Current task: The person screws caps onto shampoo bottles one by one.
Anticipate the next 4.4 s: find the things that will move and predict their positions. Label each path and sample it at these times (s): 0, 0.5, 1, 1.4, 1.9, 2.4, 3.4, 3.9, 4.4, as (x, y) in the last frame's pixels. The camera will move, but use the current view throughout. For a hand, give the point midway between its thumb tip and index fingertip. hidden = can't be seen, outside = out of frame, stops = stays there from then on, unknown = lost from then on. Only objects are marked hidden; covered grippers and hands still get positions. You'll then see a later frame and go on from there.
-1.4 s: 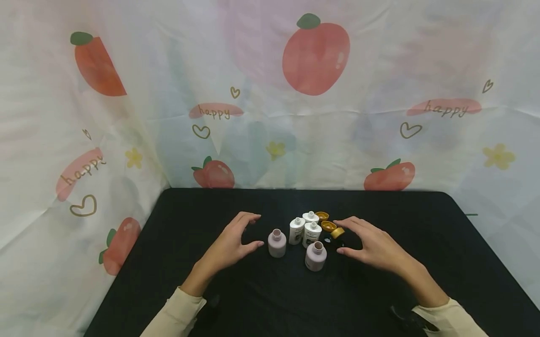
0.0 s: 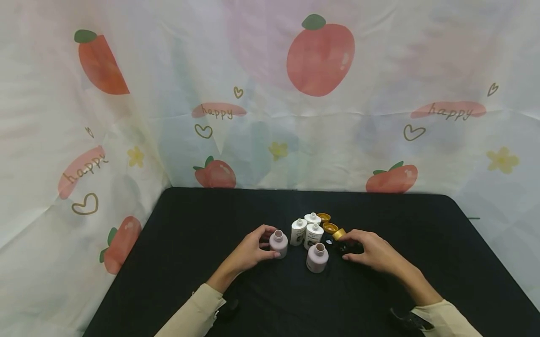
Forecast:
pale pink shampoo bottle: (278, 244) (278, 245) (276, 242) (270, 236) (264, 228) (263, 223) (271, 220) (274, 220) (278, 220)
black bottle cap: (341, 246) (341, 246) (342, 242) (341, 234) (338, 225) (333, 217) (317, 206) (308, 202) (300, 197)
left hand: (288, 242) (290, 244) (287, 242) (281, 237) (276, 228) (272, 222) (279, 218) (283, 218) (288, 218)
right hand: (350, 248) (349, 248) (350, 243) (348, 236) (345, 225) (340, 218) (325, 207) (319, 205) (311, 199)

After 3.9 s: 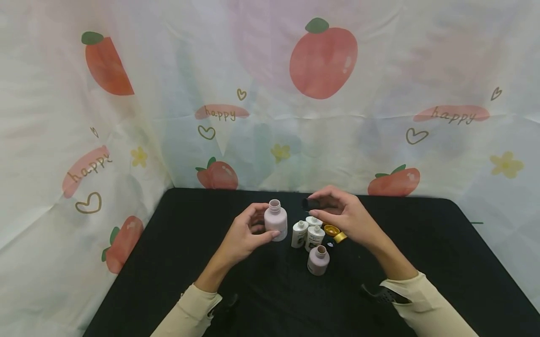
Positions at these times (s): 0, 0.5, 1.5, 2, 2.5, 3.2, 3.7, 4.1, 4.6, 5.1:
pale pink shampoo bottle: (276, 221) (280, 221) (284, 225) stops
black bottle cap: (310, 204) (302, 199) (289, 202) (287, 204) stops
left hand: (285, 220) (289, 220) (294, 220) stops
right hand: (321, 207) (312, 201) (301, 201) (298, 204) (296, 203) (300, 204) (297, 205) (296, 207) (298, 206) (302, 205)

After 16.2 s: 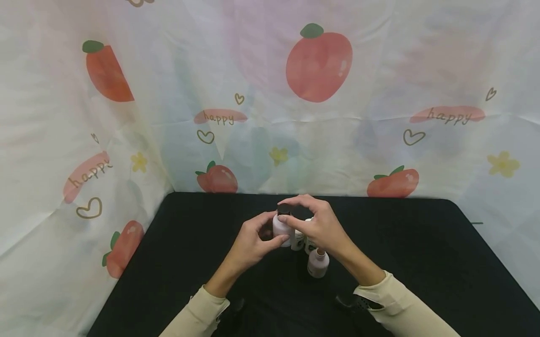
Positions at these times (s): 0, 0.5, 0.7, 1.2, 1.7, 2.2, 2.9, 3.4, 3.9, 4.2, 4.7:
pale pink shampoo bottle: (284, 230) (283, 232) (281, 232) (274, 235) (267, 237) (261, 239) (253, 242) (246, 247) (239, 252) (235, 256) (228, 263)
black bottle cap: (284, 212) (284, 214) (283, 214) (275, 218) (267, 221) (261, 224) (253, 229) (245, 235) (235, 242) (231, 246) (224, 253)
left hand: (295, 225) (292, 226) (291, 227) (286, 230) (279, 232) (271, 237) (264, 241) (257, 245) (250, 247) (246, 251) (239, 258)
right hand: (290, 212) (292, 214) (291, 215) (282, 218) (276, 221) (269, 225) (260, 230) (253, 235) (244, 242) (239, 245) (233, 251)

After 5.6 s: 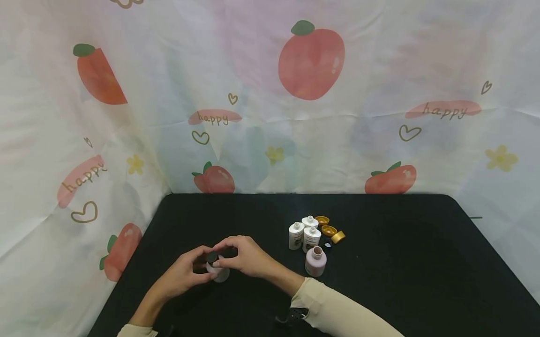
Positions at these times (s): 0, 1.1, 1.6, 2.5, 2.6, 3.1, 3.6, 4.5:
left hand: (228, 264) (252, 237) (271, 237) (303, 253) (306, 254) (317, 260) (322, 261) (327, 265)
right hand: (224, 257) (279, 234) (307, 225) (338, 230) (337, 232) (336, 239) (336, 242) (335, 244)

